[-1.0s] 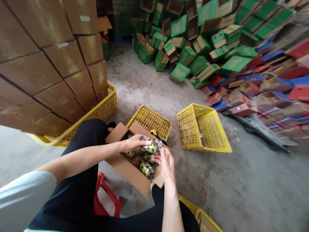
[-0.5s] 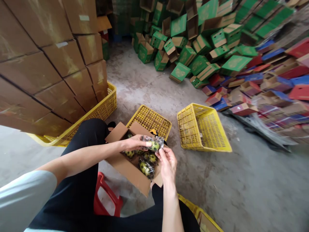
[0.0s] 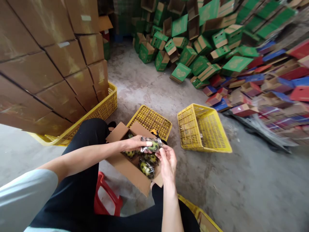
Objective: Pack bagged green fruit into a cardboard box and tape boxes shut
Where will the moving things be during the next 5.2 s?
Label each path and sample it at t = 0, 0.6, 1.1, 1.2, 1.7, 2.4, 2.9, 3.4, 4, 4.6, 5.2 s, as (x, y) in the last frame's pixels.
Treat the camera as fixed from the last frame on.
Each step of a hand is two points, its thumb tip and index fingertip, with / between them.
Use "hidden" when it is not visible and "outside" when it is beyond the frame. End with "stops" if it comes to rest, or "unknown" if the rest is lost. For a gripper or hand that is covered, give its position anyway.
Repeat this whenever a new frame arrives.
green fruit in clear black-dotted bag: (152, 146) (154, 147) (152, 149) (151, 150) (149, 145) (153, 148) (151, 147) (147, 151) (147, 154) (150, 156) (150, 156)
green fruit in clear black-dotted bag: (130, 153) (130, 153) (130, 153) (130, 153) (130, 153) (130, 153) (130, 153) (129, 153) (128, 152) (148, 146) (151, 145)
left hand: (153, 144)/(155, 146) (153, 138)/(156, 137) (153, 141)/(148, 147) (154, 141)/(147, 148) (152, 136)/(148, 144) (153, 138)/(157, 141) (153, 137)/(149, 145) (133, 154)/(136, 152) (128, 157)/(130, 151) (151, 138)/(152, 142) (152, 134)/(150, 141)
right hand: (161, 148)/(163, 144) (163, 148)/(161, 146) (160, 149)/(160, 143) (160, 148)/(160, 146) (159, 151)/(163, 141) (160, 148)/(157, 152) (153, 152)/(159, 141) (151, 152)/(150, 148) (153, 154)/(151, 151) (157, 148)/(153, 144) (160, 147)/(157, 149)

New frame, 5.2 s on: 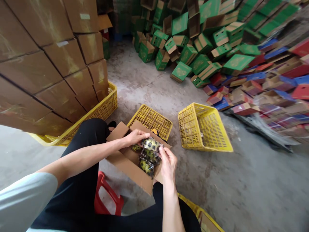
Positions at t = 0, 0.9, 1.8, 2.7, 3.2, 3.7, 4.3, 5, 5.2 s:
left hand: (153, 134)/(151, 142) (152, 132)/(151, 139) (155, 141)/(153, 145) (154, 145)/(156, 137) (153, 150)/(159, 138) (154, 144)/(156, 143) (154, 140)/(154, 143) (154, 145)/(157, 139) (154, 140)/(152, 140)
right hand: (161, 147)/(158, 149) (157, 149)/(158, 140) (165, 146)/(159, 148) (164, 147)/(166, 140) (161, 147)/(161, 140) (162, 146)/(160, 143) (159, 148)/(159, 144) (163, 146)/(158, 146) (169, 146)/(155, 146)

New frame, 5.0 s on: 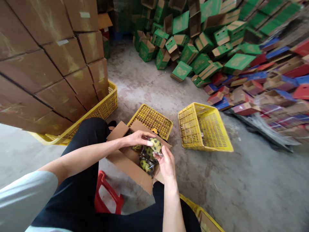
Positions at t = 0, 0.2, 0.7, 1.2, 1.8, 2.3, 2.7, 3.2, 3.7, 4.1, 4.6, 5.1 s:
green fruit in clear black-dotted bag: (155, 146) (154, 144) (153, 145) (153, 145) (152, 150) (154, 149) (153, 149) (151, 150) (147, 153) (150, 155) stops
green fruit in clear black-dotted bag: hidden hidden hidden hidden hidden hidden hidden (135, 138) (143, 131) (151, 142) (157, 142) (155, 143)
left hand: (154, 144)/(157, 138) (154, 139)/(152, 139) (154, 135)/(148, 142) (154, 136)/(149, 142) (153, 144)/(153, 142) (136, 139)/(138, 141) (132, 139)/(134, 142) (136, 130)/(137, 129) (142, 123)/(140, 123) (148, 132)/(147, 131) (153, 137)/(148, 142) (153, 138)/(155, 135)
right hand: (164, 145)/(158, 145) (169, 146)/(156, 145) (161, 146)/(157, 145) (161, 146)/(157, 146) (157, 148)/(154, 141) (157, 147)/(156, 141) (158, 147)/(156, 142) (152, 148)/(152, 143) (150, 149)/(151, 141) (155, 148)/(158, 139) (165, 146)/(159, 147) (164, 146)/(158, 148)

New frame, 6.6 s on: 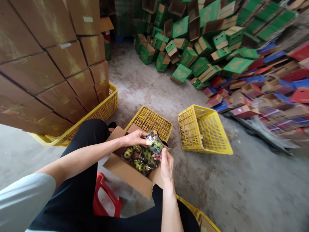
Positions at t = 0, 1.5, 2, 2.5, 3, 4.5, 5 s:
green fruit in clear black-dotted bag: (156, 146) (154, 144) (153, 146) (157, 145) (157, 147) (154, 148) (142, 156)
left hand: (153, 144)/(154, 143) (152, 149)/(156, 142) (152, 152)/(155, 132) (153, 151)/(157, 139) (154, 145)/(156, 142) (151, 145)/(152, 140) (143, 142)/(143, 144)
right hand: (164, 148)/(155, 150) (161, 148)/(155, 147) (161, 148)/(160, 142) (167, 148)/(166, 149) (163, 148)/(163, 145) (165, 153)/(164, 146) (150, 155)/(148, 153)

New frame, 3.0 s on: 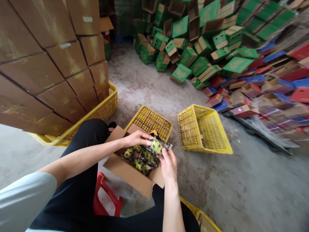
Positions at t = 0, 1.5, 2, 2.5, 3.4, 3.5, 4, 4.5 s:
green fruit in clear black-dotted bag: (157, 147) (154, 148) (142, 156) hidden hidden hidden hidden hidden
left hand: (154, 144)/(156, 142) (151, 145)/(152, 139) (143, 142)/(143, 144) unknown
right hand: (163, 148)/(163, 144) (165, 153)/(164, 146) (150, 155)/(148, 153) (138, 160)/(136, 156) (152, 149)/(152, 145) (152, 150)/(152, 148) (159, 148)/(157, 146) (163, 149)/(161, 145)

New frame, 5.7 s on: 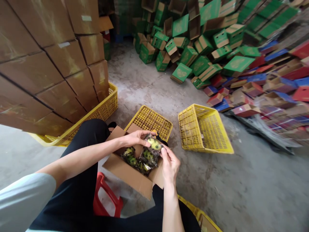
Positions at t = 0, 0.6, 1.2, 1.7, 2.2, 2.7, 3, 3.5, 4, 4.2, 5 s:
left hand: (152, 146)/(158, 134) (153, 144)/(155, 141) (153, 144)/(157, 137) (152, 142)/(154, 140) (151, 148)/(156, 134) (152, 149)/(155, 140) (152, 151)/(155, 142) (154, 141)/(152, 143) (151, 137)/(155, 136) (150, 147)/(157, 135) (149, 144)/(153, 136)
right hand: (163, 148)/(161, 144) (164, 148)/(161, 147) (162, 150)/(162, 147) (162, 151)/(160, 149) (161, 149)/(161, 145) (160, 150)/(161, 144) (159, 149)/(158, 146) (160, 150)/(166, 139) (162, 149)/(160, 143) (166, 147)/(160, 143) (165, 147)/(161, 145)

